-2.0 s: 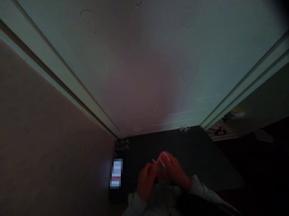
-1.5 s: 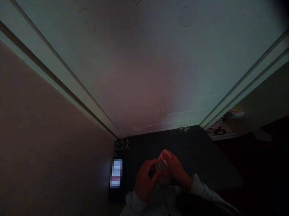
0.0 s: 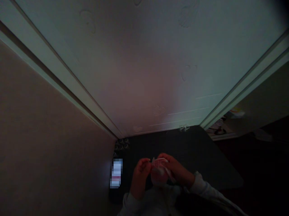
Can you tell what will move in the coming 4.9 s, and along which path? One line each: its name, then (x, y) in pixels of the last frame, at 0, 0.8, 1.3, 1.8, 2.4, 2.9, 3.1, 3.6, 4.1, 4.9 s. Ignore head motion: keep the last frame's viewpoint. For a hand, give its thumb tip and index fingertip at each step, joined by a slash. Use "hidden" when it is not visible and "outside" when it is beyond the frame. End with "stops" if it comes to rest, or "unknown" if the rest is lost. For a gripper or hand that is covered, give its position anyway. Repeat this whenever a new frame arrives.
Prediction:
pink and white striped cloth: (160, 171) (159, 162) (154, 164) (155, 167) (156, 171) (156, 172) (156, 173) (157, 174) (157, 170) (157, 170)
clear suction cup clip: (152, 161) (153, 165) (148, 165) (150, 165) (152, 165) (152, 166) (151, 168) (150, 169) (148, 170) (148, 170)
left hand: (151, 163)/(150, 161) (150, 165)/(148, 162) (148, 162)/(149, 162) (146, 160)/(149, 166) (151, 164)/(152, 167) (150, 166)/(151, 167) (149, 165)/(151, 167) (149, 164)/(150, 165) (145, 160)/(148, 171) (146, 160)/(147, 176)
right hand: (159, 163)/(158, 161) (159, 164)/(158, 152) (158, 164)/(158, 164) (157, 166)/(157, 167) (157, 166)/(157, 166) (156, 167)/(157, 169) (156, 167)/(157, 171) (156, 166)/(157, 172) (156, 168)/(154, 170) (157, 168)/(154, 170)

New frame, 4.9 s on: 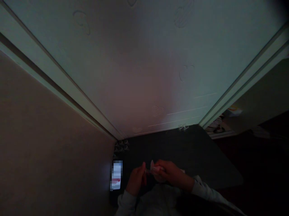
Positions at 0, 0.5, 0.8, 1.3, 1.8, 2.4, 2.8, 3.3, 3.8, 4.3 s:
left hand: (146, 162)/(147, 178) (147, 164)/(148, 181) (146, 163)/(146, 182) (146, 163)/(147, 180) (149, 168)/(150, 173) (149, 175)/(151, 168) (147, 169)/(150, 168) (142, 162)/(146, 169) (146, 164)/(148, 171) (147, 169)/(147, 162)

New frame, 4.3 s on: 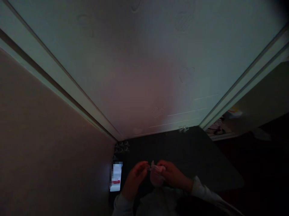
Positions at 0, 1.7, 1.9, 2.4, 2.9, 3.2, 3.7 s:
pink and white striped cloth: (157, 174) (164, 179) (168, 185) (165, 179) (165, 180) (164, 174) (163, 171)
clear suction cup clip: (149, 169) hidden (160, 179) (161, 179) (161, 180) (160, 178) (159, 177)
left hand: (147, 170)/(148, 163) (162, 186)/(161, 184) (161, 181)/(160, 178) (159, 179)/(157, 176) (160, 182)/(158, 178) (160, 179)/(157, 173) (157, 175)/(155, 168)
right hand: (156, 168)/(156, 173) (163, 180)/(162, 181) (166, 179)/(164, 180) (165, 178)/(166, 180) (166, 181)/(166, 181) (167, 179)/(166, 178) (164, 176)/(163, 176)

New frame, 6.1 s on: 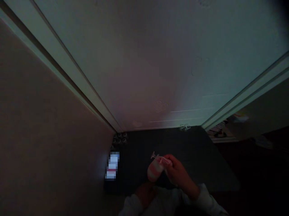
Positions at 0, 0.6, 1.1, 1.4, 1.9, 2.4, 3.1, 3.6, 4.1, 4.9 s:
pink and white striped cloth: (158, 168) (166, 159) (184, 149) (178, 156) (168, 161) (167, 164) (161, 150) (161, 155) (160, 158) (158, 156)
clear suction cup clip: (154, 156) (155, 151) (158, 149) hidden (131, 160) (133, 160) (133, 150) (133, 153) (133, 159) (131, 154)
right hand: (162, 160)/(161, 163) (164, 159)/(162, 159) (175, 151)/(174, 152) (165, 157)/(166, 161) (156, 165)/(150, 162) (159, 164)/(159, 166) (158, 148)/(161, 145) (157, 154)/(154, 155) (146, 159)/(153, 156) (151, 156)/(154, 158)

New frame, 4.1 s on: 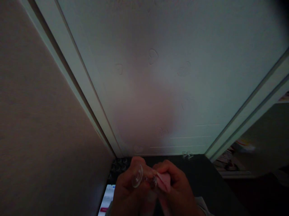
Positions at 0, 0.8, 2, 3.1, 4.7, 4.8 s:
clear suction cup clip: (140, 177) (138, 174) (143, 166) (141, 168) (143, 175) (144, 180)
left hand: (152, 182)/(153, 183) (146, 173)/(145, 175) (146, 169)/(137, 158) (150, 166)/(146, 175) (152, 176)/(150, 181) (153, 181)/(153, 185)
right hand: (149, 182)/(155, 180) (154, 178)/(156, 178) (156, 177)/(155, 176) (152, 178)/(153, 176) unknown

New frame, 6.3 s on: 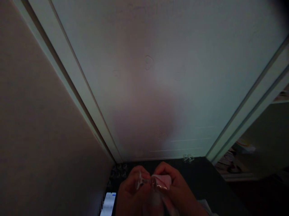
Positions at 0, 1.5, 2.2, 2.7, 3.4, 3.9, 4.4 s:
pink and white striped cloth: (161, 185) (158, 177) (158, 178) (158, 180) (155, 186) (154, 189) (152, 185)
clear suction cup clip: (142, 181) (140, 168) (140, 168) (141, 169) (139, 179) (138, 180) (138, 169)
left hand: (152, 181)/(149, 183) (152, 174)/(146, 172) (150, 177)/(140, 161) (145, 173)/(136, 159) (142, 175)/(132, 164) (144, 177)/(129, 161) (142, 168)/(144, 167)
right hand: (151, 186)/(155, 181) (157, 176)/(156, 178) (157, 176)/(154, 176) (158, 176)/(155, 176) (152, 181)/(154, 178) (148, 184)/(151, 181) (148, 175)/(148, 178)

